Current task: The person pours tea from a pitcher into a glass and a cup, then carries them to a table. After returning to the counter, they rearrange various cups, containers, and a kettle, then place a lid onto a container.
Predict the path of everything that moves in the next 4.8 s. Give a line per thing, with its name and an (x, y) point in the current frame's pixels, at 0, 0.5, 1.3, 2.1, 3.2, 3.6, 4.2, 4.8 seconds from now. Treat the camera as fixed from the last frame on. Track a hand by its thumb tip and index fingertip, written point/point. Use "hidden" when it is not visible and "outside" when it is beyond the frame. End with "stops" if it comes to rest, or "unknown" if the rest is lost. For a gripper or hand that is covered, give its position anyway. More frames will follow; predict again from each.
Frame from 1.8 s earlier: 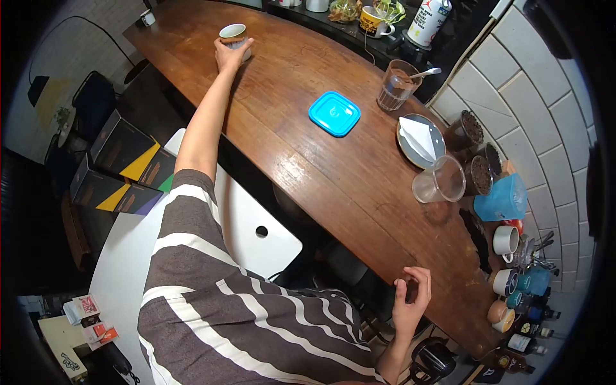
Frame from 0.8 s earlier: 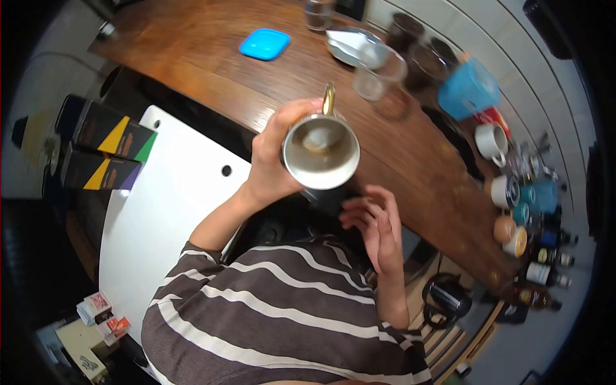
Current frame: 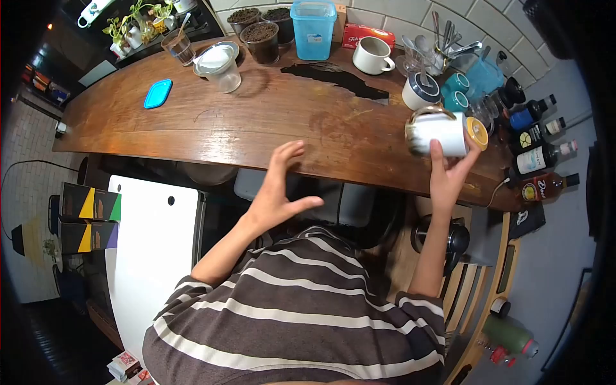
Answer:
tall white mug with gold handle: (438, 134) (422, 118) stops
short white ceramic cup: (372, 56) (372, 56) (372, 56) (373, 54) (376, 37) (372, 55) stops
left hand: (322, 203)/(299, 140) (280, 187)/(263, 151) (364, 85)/(348, 54) (384, 72)/(365, 41) (338, 56)/(346, 66) (237, 145)/(273, 144) (211, 168)/(254, 169) (197, 174)/(239, 172)
right hand: (435, 138)/(462, 126) (412, 120)/(433, 102) (406, 125)/(432, 100) (398, 214)/(421, 200) (368, 39)/(381, 11) (367, 58)/(368, 27) (365, 59)/(365, 32) (365, 60)/(365, 38)

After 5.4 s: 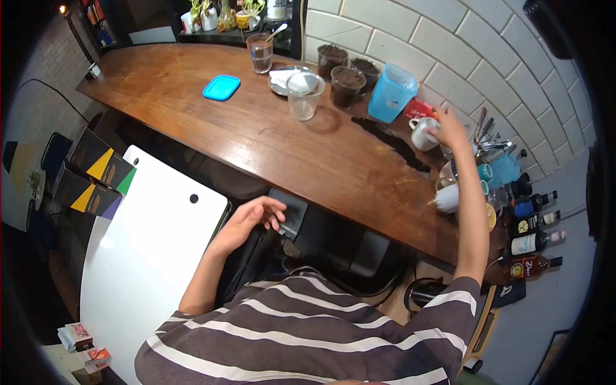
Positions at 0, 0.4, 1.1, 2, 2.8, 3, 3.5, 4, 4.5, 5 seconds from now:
blue plastic lid: (221, 88) (221, 88) (225, 86) (303, 172) (400, 73) stops
blue plastic lid: hidden hidden hidden (293, 174) (253, 181) (253, 179) (261, 184) (273, 180) (289, 181) (427, 195)
left hand: (258, 203)/(283, 207) (227, 147)/(222, 147) (231, 93)/(214, 77) (270, 165)/(305, 167) (222, 179)/(265, 180) (222, 178)/(265, 178) (231, 182)/(272, 181) (240, 176)/(284, 178) (257, 176)/(299, 180) (410, 178)/(426, 189)
right hand: (426, 130)/(433, 109) (363, 193)/(373, 200) (309, 197)/(313, 206) (284, 199)/(298, 153) (397, 86)/(394, 59) (399, 88)/(394, 61) (395, 87)/(392, 65) (393, 87)/(393, 61) (395, 81)/(397, 60) (411, 234)/(428, 192)

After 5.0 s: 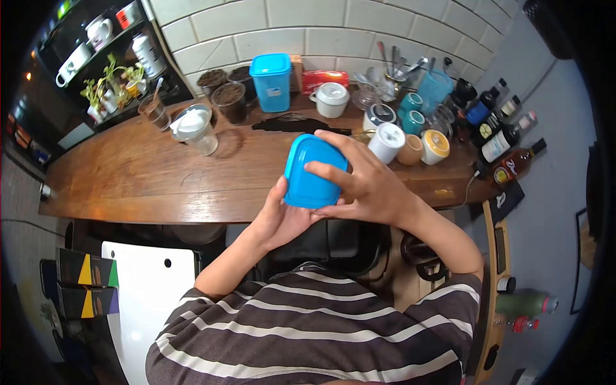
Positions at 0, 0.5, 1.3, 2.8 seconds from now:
blue plastic lid: (315, 171) (463, 87) (444, 78) hidden
left hand: (279, 169)/(325, 161) (301, 175)/(318, 172) (279, 223)/(305, 225) (387, 233)/(382, 254)
right hand: (321, 217)/(304, 171) (462, 102)/(464, 76) (443, 82)/(438, 70) (501, 250)/(503, 246)

